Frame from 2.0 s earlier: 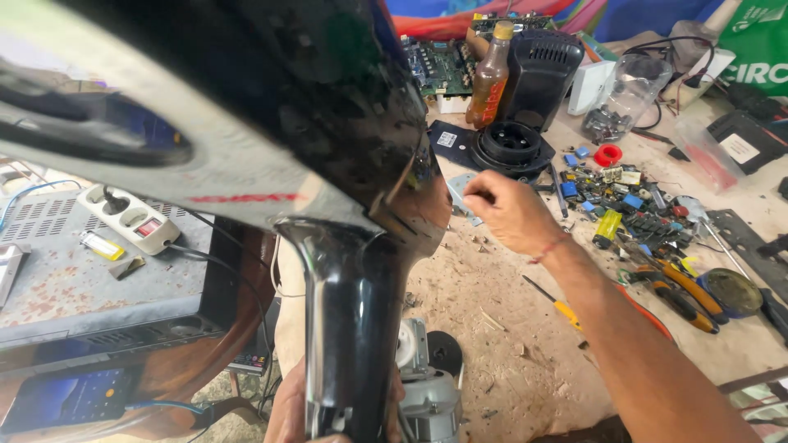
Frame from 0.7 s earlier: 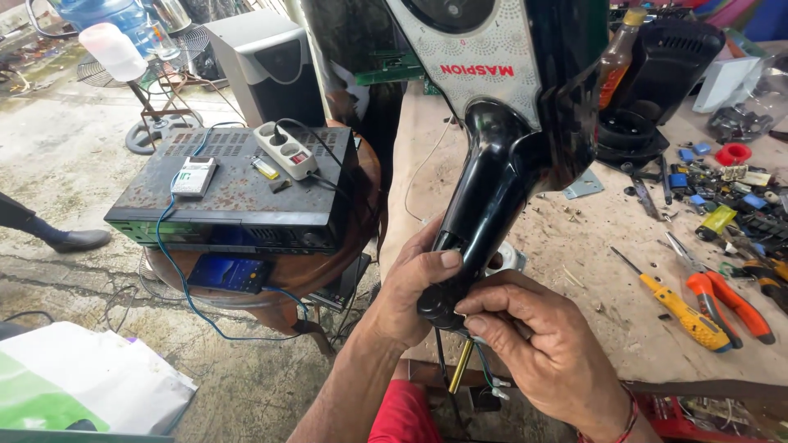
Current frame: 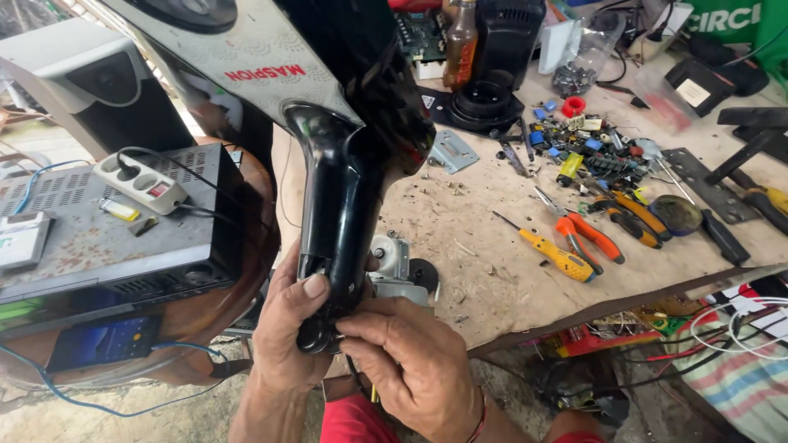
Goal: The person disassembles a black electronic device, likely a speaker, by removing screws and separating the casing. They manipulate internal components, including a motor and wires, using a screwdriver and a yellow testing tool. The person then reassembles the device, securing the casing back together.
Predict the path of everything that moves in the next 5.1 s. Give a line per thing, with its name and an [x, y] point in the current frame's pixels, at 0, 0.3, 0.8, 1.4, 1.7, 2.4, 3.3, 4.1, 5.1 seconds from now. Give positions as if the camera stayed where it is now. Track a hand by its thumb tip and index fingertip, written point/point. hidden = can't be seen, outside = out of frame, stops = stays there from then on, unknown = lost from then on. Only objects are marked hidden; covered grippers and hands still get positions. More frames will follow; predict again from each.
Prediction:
yellow tester screwdriver: [552, 252] [552, 252] [552, 252] [552, 252] [552, 252] [552, 252] [552, 252] [512, 309] [521, 310]
small metal screw: [339, 336] [339, 339] [340, 337] hidden hidden [353, 340] [340, 344] [340, 344] [357, 322]
left hand: [320, 281]/[347, 235] [322, 281]/[350, 237] [327, 280]/[354, 236] [332, 282]/[358, 234] [332, 286]/[350, 218] [328, 287]/[354, 207] [328, 290]/[355, 219] [320, 282]/[354, 229] [323, 281]/[357, 219]
right hand: [348, 339]/[339, 321] [351, 346]/[343, 326] [351, 342]/[346, 327] [348, 339]/[357, 323] [345, 344]/[355, 326] [368, 349]/[370, 312] [451, 298]/[437, 277] [523, 334]/[517, 294] [559, 341]/[559, 312]

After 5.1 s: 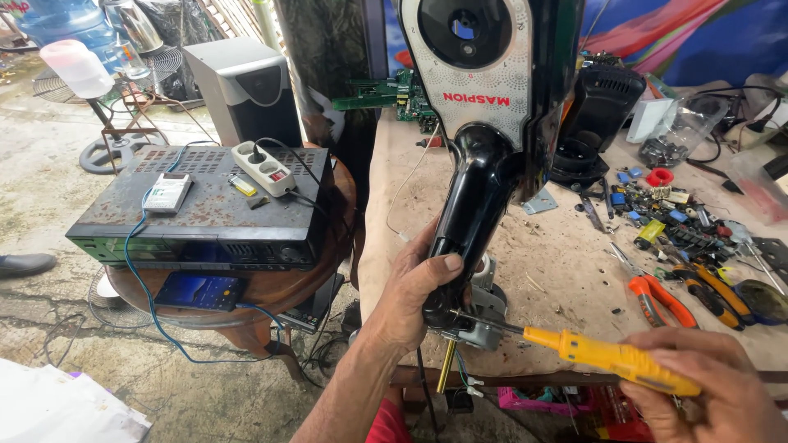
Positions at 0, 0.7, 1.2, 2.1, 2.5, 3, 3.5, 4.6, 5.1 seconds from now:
black Maspion fan housing with motor: [489, 149] [478, 149] [483, 156] [489, 151] [487, 151] [491, 151] [498, 155] [504, 156] [475, 152]
yellow tester screwdriver: [589, 352] [578, 358] [580, 357] [582, 355] [582, 359] [582, 355] [585, 362] [605, 361] [584, 304]
left hand: [457, 262]/[477, 225] [450, 261]/[469, 229] [453, 265]/[473, 233] [458, 265]/[477, 223] [457, 263]/[477, 222] [458, 263]/[478, 221] [464, 267]/[484, 221] [476, 269]/[485, 216] [477, 293]/[465, 201]
right hand: [629, 384]/[634, 356] [649, 373]/[638, 337] [637, 376]/[638, 343] [647, 373]/[642, 337] [634, 380]/[624, 346] [643, 381]/[638, 346] [648, 379]/[641, 347] [624, 382]/[611, 335] [533, 345]/[549, 284]

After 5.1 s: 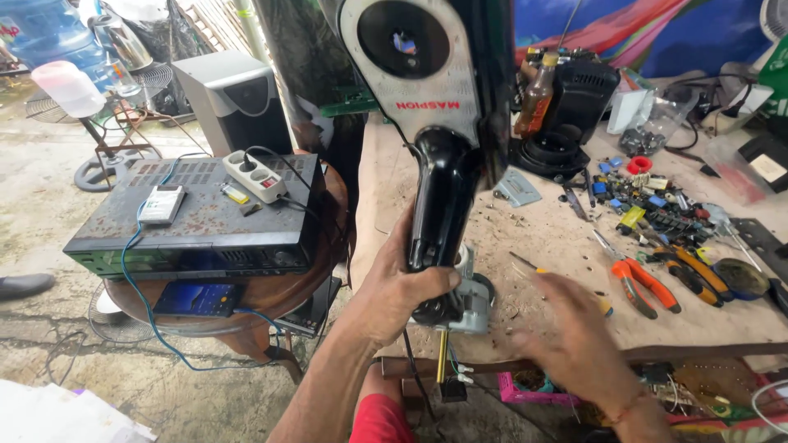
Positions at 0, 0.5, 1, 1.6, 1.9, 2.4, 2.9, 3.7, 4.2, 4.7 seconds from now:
black Maspion fan housing with motor: [443, 150] [467, 158] [484, 153] [478, 138] [469, 136] [463, 139] [467, 138] [467, 140] [461, 140] [473, 140]
left hand: [450, 280]/[440, 197] [478, 284]/[455, 188] [498, 268]/[463, 195] [492, 218]/[455, 181] [486, 214]/[441, 181] [485, 218]/[458, 180] [487, 223]/[458, 180] [485, 223]/[463, 184] [480, 220]/[456, 182] [490, 228]/[436, 186]
right hand: [517, 333]/[530, 274] [452, 334]/[463, 277] [460, 331]/[471, 277] [471, 360]/[468, 367] [464, 357]/[485, 376] [460, 360]/[484, 357] [480, 355]/[486, 371] [440, 335]/[446, 313] [441, 317]/[444, 336] [510, 391]/[513, 391]

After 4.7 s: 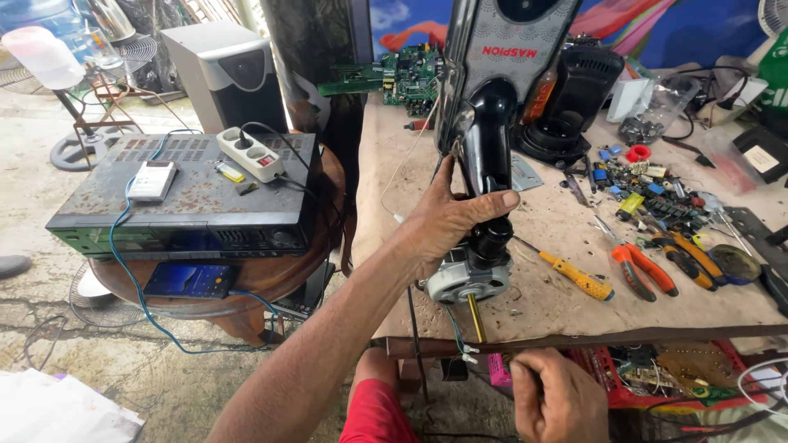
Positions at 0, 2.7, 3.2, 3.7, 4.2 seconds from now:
black Maspion fan housing with motor: [492, 108] [499, 101] [486, 92] [462, 81] [484, 119]
round black knob: hidden hidden [550, 172] [518, 187] [584, 121]
left hand: [511, 197]/[447, 159] [509, 145]/[471, 138] [522, 134]/[456, 119] [499, 100]/[432, 107] [513, 129]/[459, 150]
right hand: [518, 364]/[519, 364] [571, 358]/[567, 348] [593, 266]/[581, 254] [490, 278]/[480, 244] [571, 182]/[566, 177]

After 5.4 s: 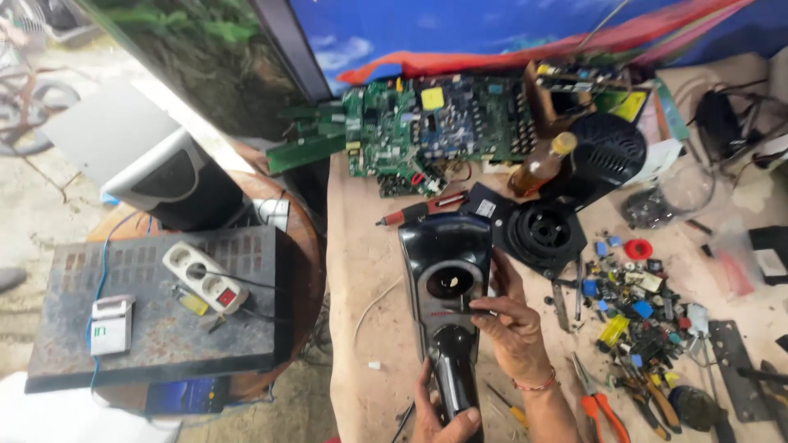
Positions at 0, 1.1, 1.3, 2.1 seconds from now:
round black knob: [473, 304] [494, 314] [492, 337] [511, 348]
left hand: [471, 414]/[426, 359] [467, 411]/[423, 360] [461, 409]/[422, 357] [480, 401]/[428, 362]
right hand: [475, 317]/[471, 307] [500, 303]/[504, 295] [488, 330]/[486, 324] outside/[490, 382]

